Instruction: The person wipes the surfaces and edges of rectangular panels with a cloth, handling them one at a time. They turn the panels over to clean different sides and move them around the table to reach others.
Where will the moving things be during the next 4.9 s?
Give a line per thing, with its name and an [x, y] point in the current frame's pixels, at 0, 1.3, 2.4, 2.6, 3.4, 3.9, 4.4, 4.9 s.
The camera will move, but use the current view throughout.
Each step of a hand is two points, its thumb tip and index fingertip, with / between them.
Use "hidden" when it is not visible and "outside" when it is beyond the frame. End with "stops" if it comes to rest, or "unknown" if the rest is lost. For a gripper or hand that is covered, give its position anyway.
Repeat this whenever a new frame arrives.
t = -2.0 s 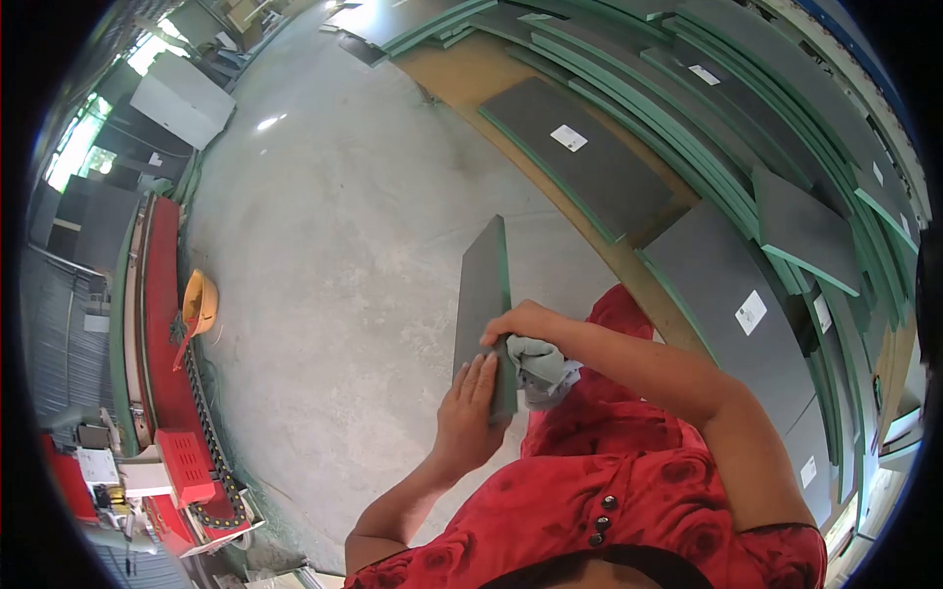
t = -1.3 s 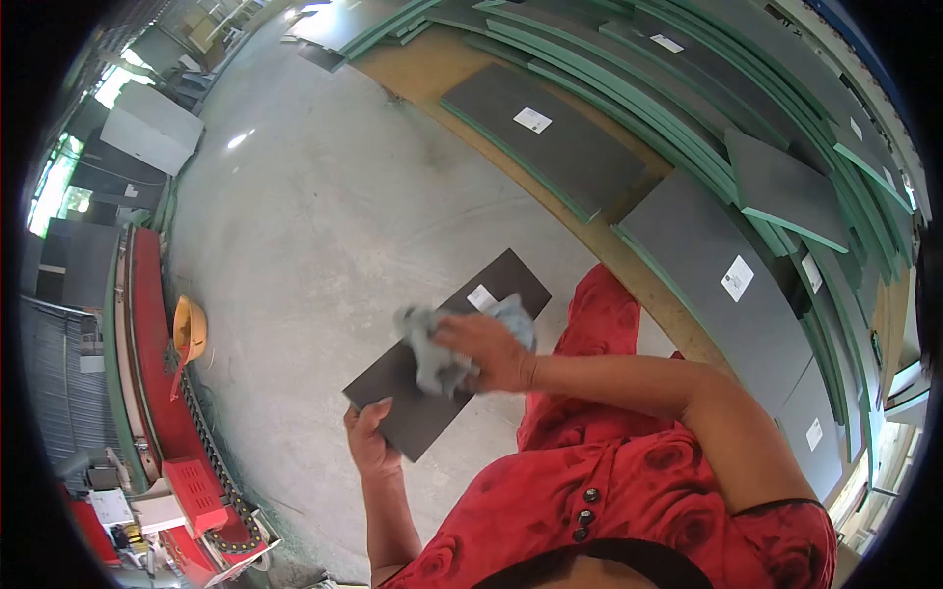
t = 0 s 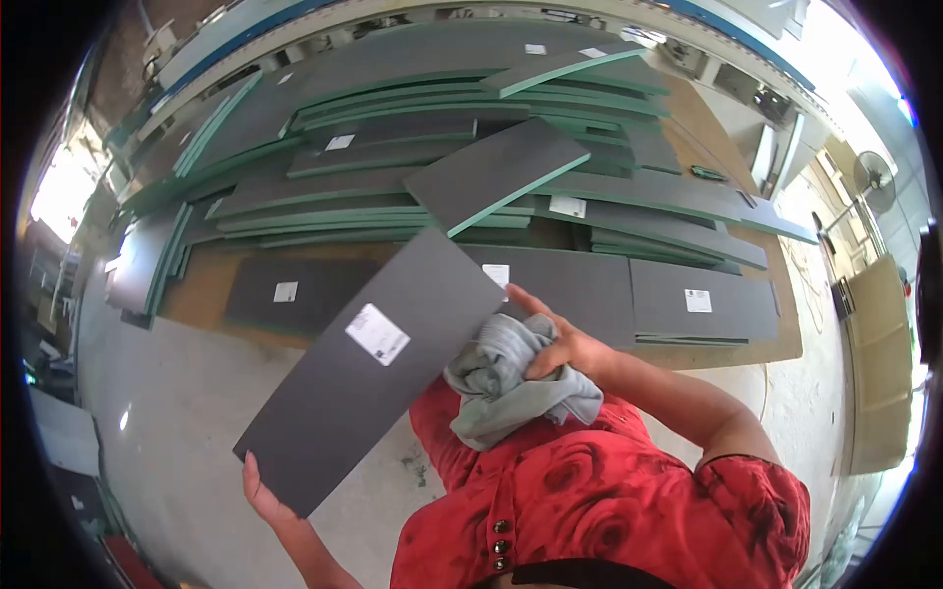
grey-green cloth: [508, 383] [611, 378] [574, 336] [580, 335] [576, 337] [592, 336] [592, 333] [395, 320]
dark grey labelled panel: [371, 368] [499, 285] [476, 283] stops
dark grey labelled panel: [302, 294] [302, 294] [293, 314] [289, 326] [298, 329] [270, 346] [265, 351] [259, 402]
left hand: [247, 454]/[259, 428] [373, 258]/[367, 256] [372, 312]/[361, 294] [369, 350]/[352, 335] [333, 363]/[340, 350] [291, 401]/[290, 389] [285, 406]/[282, 388] [276, 481]/[268, 462]
right hand: [532, 375]/[505, 298] [652, 372]/[639, 317] [603, 334]/[583, 290] [606, 333]/[588, 290] [607, 323]/[589, 298] [625, 319]/[606, 298] [626, 317]/[610, 306] [415, 299]/[398, 268]

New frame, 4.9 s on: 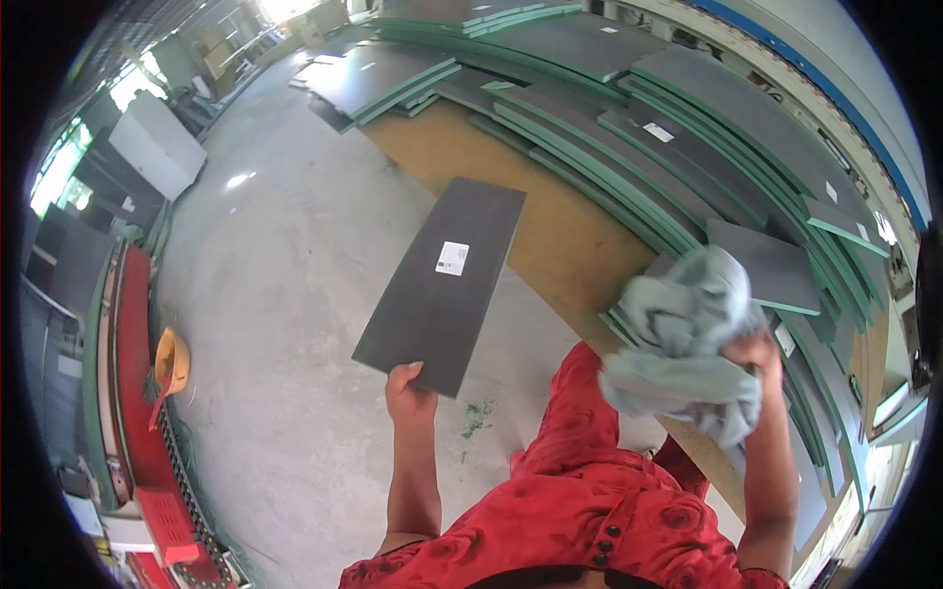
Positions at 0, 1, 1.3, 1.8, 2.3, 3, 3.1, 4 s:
grey-green cloth: [688, 342] [491, 308] [361, 417] [485, 345] [513, 389] [739, 441] [748, 461] [733, 514]
dark grey labelled panel: [445, 283] [381, 430] [387, 425] [382, 434] [356, 391] [593, 327] [616, 339] [683, 367]
left hand: [411, 366]/[415, 341] [347, 529]/[342, 495] [357, 503]/[353, 475] [338, 525]/[338, 493] [257, 466]/[280, 462] [435, 365]/[470, 327] [473, 353]/[508, 322] [667, 285]/[661, 303]
right hand: [726, 345]/[716, 305] [487, 305]/[491, 286] [381, 432]/[351, 408] [485, 349]/[481, 327] [511, 365]/[512, 324] [774, 438]/[766, 375] [779, 458]/[776, 401] [757, 520]/[757, 489]

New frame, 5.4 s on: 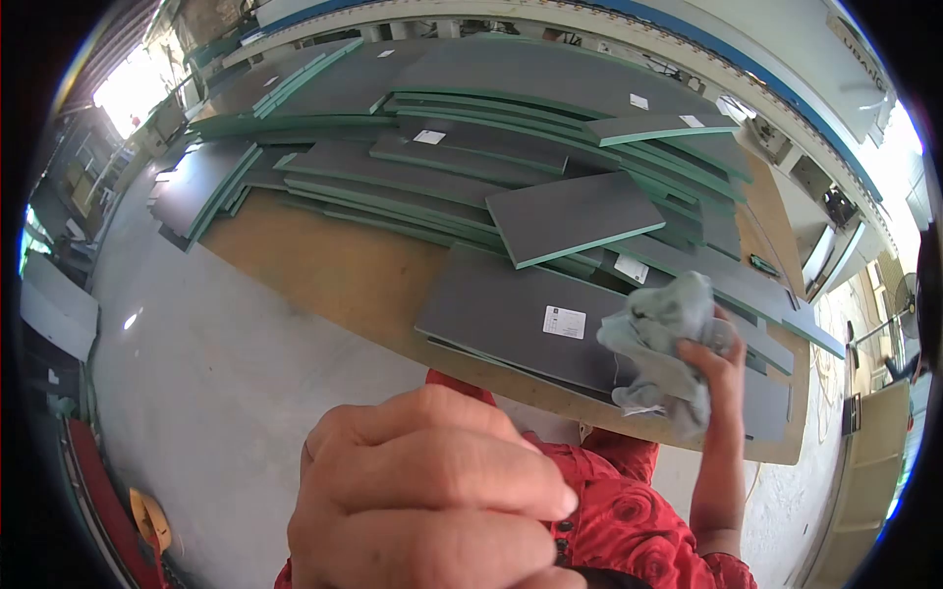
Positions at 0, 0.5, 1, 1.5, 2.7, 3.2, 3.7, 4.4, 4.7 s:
grey-green cloth: [666, 346] [608, 334] [604, 345] [661, 369] [270, 431] [287, 403] [406, 426] [771, 466] [753, 491]
small plain dark grey panel: [573, 216] [573, 216] [573, 216] [580, 217] [356, 342] [284, 505] [256, 424] [745, 402] [741, 425]
left hand: outside/[534, 551] outside [514, 228]/[500, 229] [535, 227]/[531, 229] [305, 446]/[310, 416] [286, 570]/[289, 551] [249, 531]/[243, 505] [713, 418]/[719, 425] [727, 441]/[729, 445]
right hand: [689, 342]/[694, 303] [597, 358]/[617, 308] [609, 362]/[598, 330] [668, 377]/[668, 342] [301, 439]/[254, 415] [310, 417]/[282, 393] [408, 413]/[386, 343] [774, 485]/[774, 479] [755, 499]/[756, 499]

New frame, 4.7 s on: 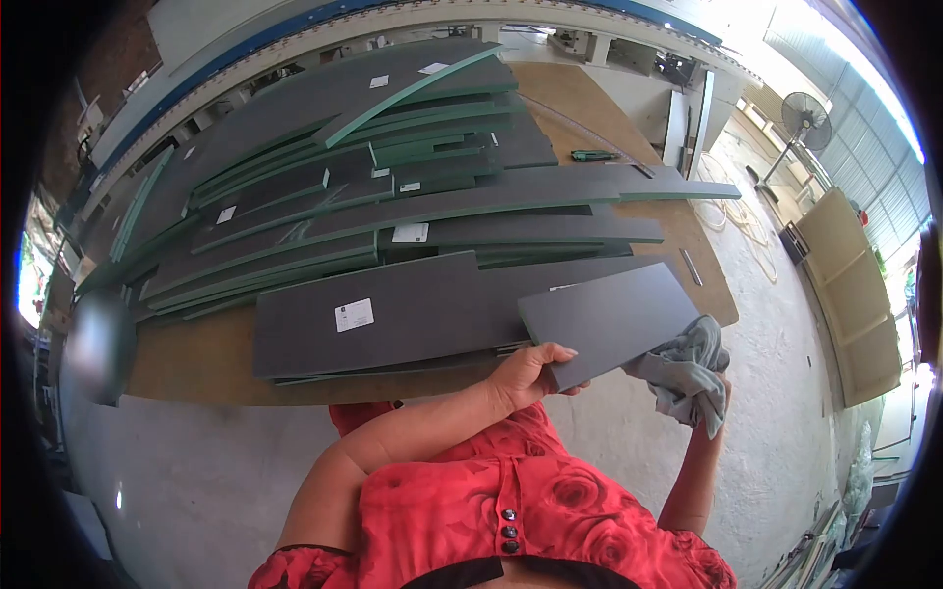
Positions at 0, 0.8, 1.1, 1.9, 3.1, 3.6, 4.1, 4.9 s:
grey-green cloth: [685, 375] [691, 327] [669, 297] [659, 300] [665, 299] [713, 297] [678, 288] [708, 313]
small plain dark grey panel: [607, 321] [254, 314] [174, 396] [220, 378] stops
short grey labelled panel: [538, 277] [538, 277] [538, 277] [538, 277] [538, 277] [538, 277] [565, 298] [601, 313]
left hand: [572, 350]/[584, 352] [229, 426]/[240, 403] [207, 444]/[207, 433] [238, 403]/[259, 402] unknown
right hand: [693, 383]/[695, 381] [675, 319]/[683, 306] [667, 291]/[664, 282] [651, 301]/[657, 311] [664, 293]/[659, 288] [732, 293]/[724, 274] [704, 275]/[689, 272] [730, 309]/[718, 306]

